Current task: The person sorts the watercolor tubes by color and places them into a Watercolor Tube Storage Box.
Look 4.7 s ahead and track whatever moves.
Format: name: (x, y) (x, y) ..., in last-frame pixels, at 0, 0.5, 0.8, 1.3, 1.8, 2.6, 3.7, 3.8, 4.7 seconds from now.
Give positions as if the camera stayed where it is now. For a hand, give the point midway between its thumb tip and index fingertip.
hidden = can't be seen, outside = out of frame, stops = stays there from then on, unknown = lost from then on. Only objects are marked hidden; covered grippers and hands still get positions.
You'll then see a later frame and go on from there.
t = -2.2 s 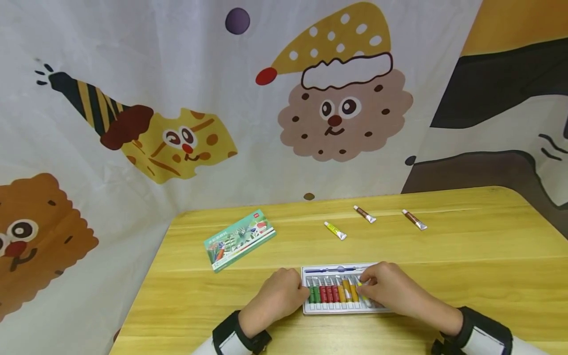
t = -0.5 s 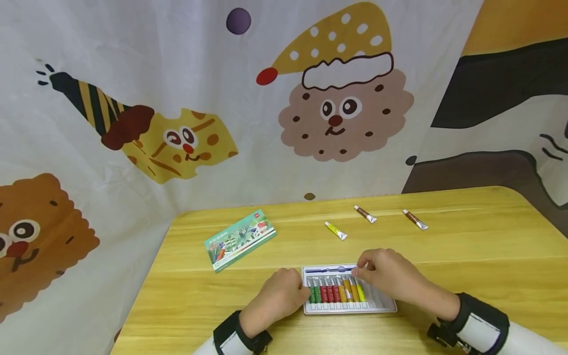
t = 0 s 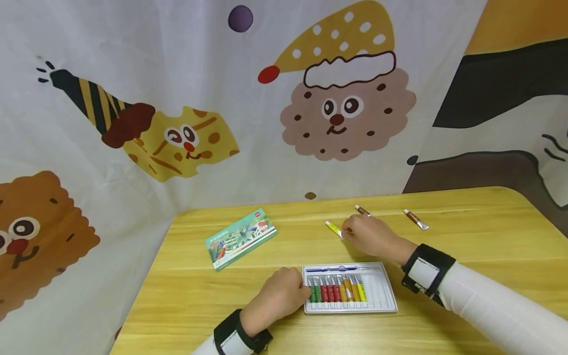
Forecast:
lemon yellow paint tube: (335, 230) (335, 231) (336, 230) (336, 231) (346, 234) (368, 241) (369, 290) stops
right hand: (347, 239) (342, 231) (346, 225) (340, 234) (349, 235) (371, 246) (371, 293) (369, 292) (374, 299)

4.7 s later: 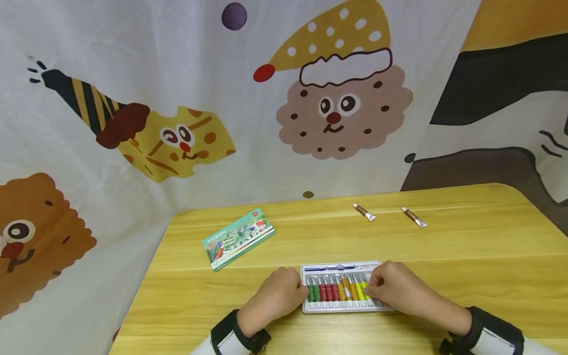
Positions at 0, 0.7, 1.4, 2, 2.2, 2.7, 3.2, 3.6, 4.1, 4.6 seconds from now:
reddish-brown paint tube: (414, 217) (414, 217) (410, 217) (408, 218) (409, 219) (407, 220) (410, 222) (397, 225) (383, 256) (375, 288)
right hand: (372, 298) (372, 297) (396, 223) (417, 222) (418, 217) (416, 222) (413, 225) (400, 230) (384, 260) (377, 292)

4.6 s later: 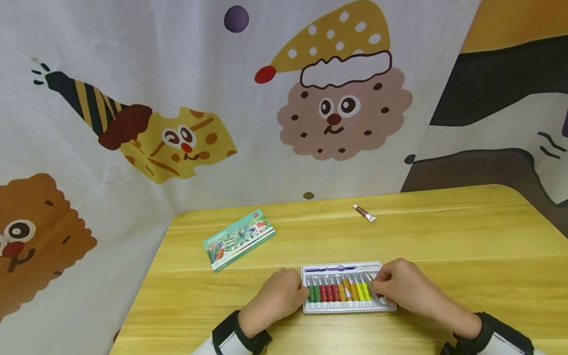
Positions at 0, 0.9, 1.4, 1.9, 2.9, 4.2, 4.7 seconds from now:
brown paint tube: (364, 213) (364, 213) (364, 213) (364, 213) (364, 213) (378, 223) (377, 222)
right hand: (377, 292) (376, 293) (380, 296) (379, 297) (371, 238) (385, 214) (381, 225)

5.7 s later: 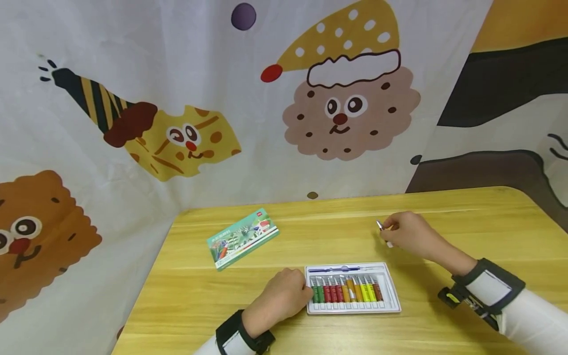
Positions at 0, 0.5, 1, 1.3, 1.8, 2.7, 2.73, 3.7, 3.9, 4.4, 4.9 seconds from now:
white plastic paint tray: (352, 289) (352, 289) (352, 289) (352, 289) (352, 289) (352, 289) (352, 289) (354, 289) (358, 289) (361, 288) (365, 287)
yellow paint tube: (365, 292) (365, 292) (365, 292) (365, 292) (365, 292) (365, 292) (365, 292) (365, 292) (370, 291) (373, 291) (377, 290)
lemon yellow paint tube: (371, 291) (371, 291) (371, 291) (371, 291) (371, 291) (371, 291) (371, 291) (371, 291) (377, 291) (380, 291) (384, 290)
reddish-brown paint tube: (378, 291) (378, 291) (378, 291) (378, 291) (378, 291) (378, 291) (378, 291) (378, 291) (383, 291) (386, 291) (390, 288)
brown paint tube: (384, 234) (386, 274) (385, 290) (384, 290) (385, 291) (386, 291) (386, 291) (386, 291) (390, 290) (394, 291) (398, 288)
left hand: (307, 298) (306, 298) (306, 299) (307, 299) (307, 299) (307, 299) (307, 299) (288, 268) (271, 253) (236, 246) (230, 250)
right hand: (385, 236) (383, 275) (382, 290) (384, 290) (386, 294) (396, 285) (397, 286) (402, 289) (406, 290) (409, 289) (413, 287)

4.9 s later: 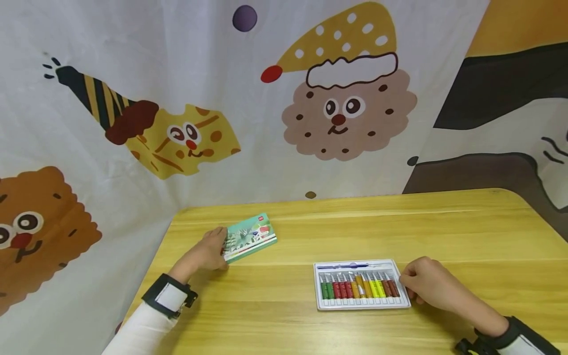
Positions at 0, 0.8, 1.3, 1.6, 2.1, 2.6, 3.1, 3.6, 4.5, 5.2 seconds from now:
white plastic paint tray: (361, 285) (371, 277) (373, 276) (374, 272) (372, 268) (370, 265) (370, 265) (370, 265) (367, 265) (366, 265)
green illustrated watercolor box: (240, 241) (243, 248) (242, 248) (243, 248) (252, 251) (267, 260) (280, 262) (287, 264) (295, 265) (305, 265)
yellow paint tube: (373, 288) (383, 281) (386, 279) (385, 275) (384, 271) (382, 268) stops
lemon yellow paint tube: (380, 288) (390, 281) (392, 279) (392, 276) (390, 272) (389, 269) (389, 268) (389, 269) (386, 269) (384, 268)
reddish-brown paint tube: (386, 287) (397, 281) (399, 280) (399, 276) (396, 272) (395, 269) (395, 268) (395, 269) (392, 269) (391, 268)
brown paint tube: (393, 287) (404, 282) (406, 280) (406, 277) (403, 272) (402, 270) (402, 269) (402, 269) (399, 269) (397, 268)
left hand: (229, 248) (224, 247) (210, 240) (212, 251) (221, 256) (235, 260) (247, 267) (255, 268) (263, 268) (274, 269)
right hand: (408, 285) (419, 281) (422, 279) (421, 276) (418, 271) (417, 269) (416, 268) (415, 268) (411, 267) (408, 266)

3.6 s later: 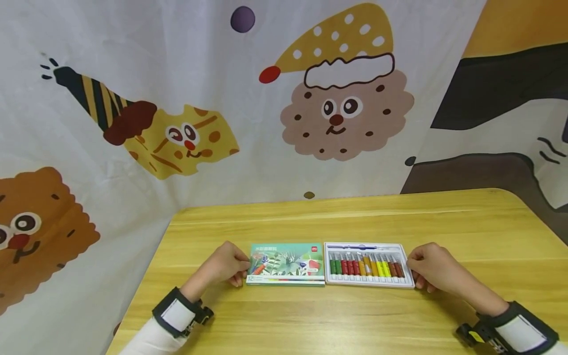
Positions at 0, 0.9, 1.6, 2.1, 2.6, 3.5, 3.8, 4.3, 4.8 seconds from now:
white plastic paint tray: (368, 264) (365, 265) (364, 265) (363, 266) (358, 267) (350, 268) (347, 269) hidden hidden
green illustrated watercolor box: (286, 264) (293, 265) (303, 265) (311, 267) (315, 267) (326, 269) (329, 268) (337, 269) (339, 270)
lemon yellow paint tube: (387, 268) (384, 269) (382, 268) (382, 268) (376, 269) (368, 271) hidden hidden hidden
reddish-brown paint tube: (393, 268) (390, 269) (389, 268) (388, 268) (382, 269) (373, 271) (371, 271) hidden hidden
brown paint tube: (399, 268) (396, 269) (395, 268) (394, 267) (388, 269) (380, 271) (377, 271) hidden hidden
left hand: (253, 268) (261, 267) (272, 269) (279, 274) (283, 276) (293, 279) (295, 280) (303, 280) (305, 281)
right hand: (413, 268) (408, 266) (406, 266) (403, 264) (398, 265) (389, 268) (386, 267) (381, 271) (382, 273)

